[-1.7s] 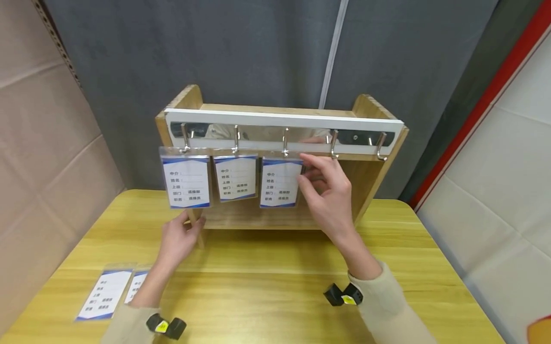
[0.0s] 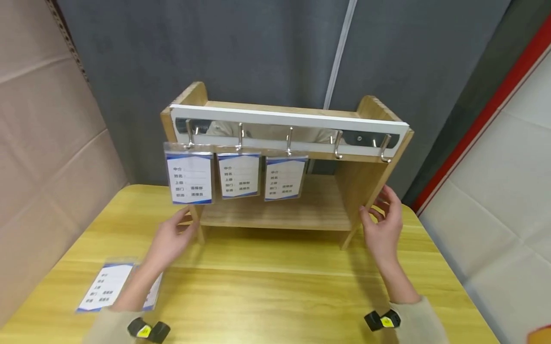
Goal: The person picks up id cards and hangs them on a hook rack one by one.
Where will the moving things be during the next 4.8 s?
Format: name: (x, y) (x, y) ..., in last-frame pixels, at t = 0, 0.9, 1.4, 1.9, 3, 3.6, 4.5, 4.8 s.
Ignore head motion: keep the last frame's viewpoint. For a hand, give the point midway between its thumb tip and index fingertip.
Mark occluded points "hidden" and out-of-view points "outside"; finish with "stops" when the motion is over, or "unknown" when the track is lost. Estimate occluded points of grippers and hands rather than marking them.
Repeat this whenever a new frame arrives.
blue and white ID card in clear sleeve: (150, 290) (142, 287) (144, 286) (141, 292) (166, 282) (192, 280) (286, 238) (309, 227)
left hand: (192, 215) (154, 276) (156, 277) (157, 271) (161, 259) (190, 255) (279, 216) (297, 202)

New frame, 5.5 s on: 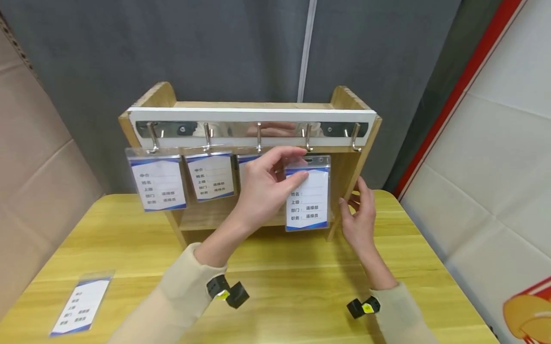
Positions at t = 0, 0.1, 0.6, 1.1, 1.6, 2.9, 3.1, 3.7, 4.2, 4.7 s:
blue and white ID card in clear sleeve: (307, 195) (310, 191) (316, 185) (316, 186) (313, 185) (313, 187) (309, 185) (309, 179) (310, 172) (303, 173)
left hand: (306, 164) (309, 161) (314, 154) (313, 153) (311, 149) (311, 146) (309, 146) (308, 146) (306, 144) (301, 154)

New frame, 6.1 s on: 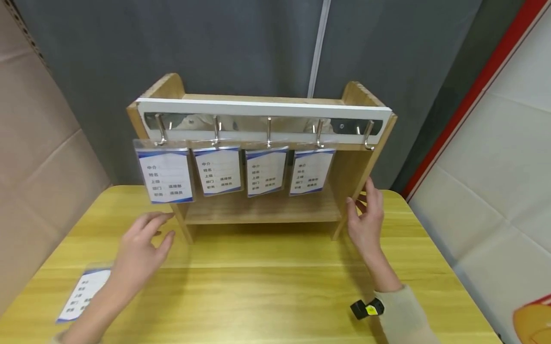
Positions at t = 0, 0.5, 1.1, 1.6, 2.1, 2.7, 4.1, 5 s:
blue and white ID card in clear sleeve: (84, 294) (84, 294) (85, 295) (84, 296) (85, 294) (83, 296) (107, 284) (159, 278)
left hand: (169, 226) (90, 252) (88, 284) (92, 279) (93, 279) (89, 273) (109, 258) (162, 255)

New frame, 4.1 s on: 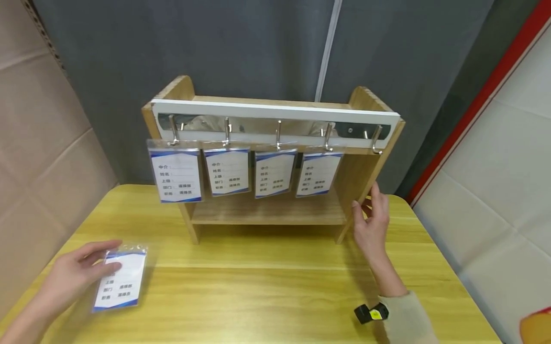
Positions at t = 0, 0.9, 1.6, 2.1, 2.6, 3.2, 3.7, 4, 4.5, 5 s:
blue and white ID card in clear sleeve: (121, 279) (171, 274) (224, 261) (269, 253) (322, 236) (367, 211) (377, 189) (378, 183) (375, 183) (372, 176)
left hand: (117, 256) (169, 253) (221, 245) (267, 239) (321, 222) (364, 195) (376, 168) (376, 158) (373, 155) (367, 153)

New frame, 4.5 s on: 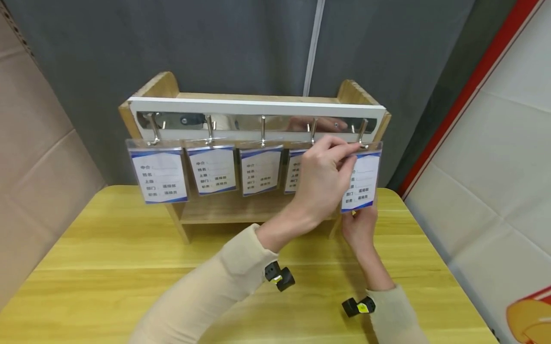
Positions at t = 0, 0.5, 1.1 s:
blue and white ID card in clear sleeve: (361, 179) (358, 172) (358, 167)
right hand: (352, 197) (353, 186) (354, 186)

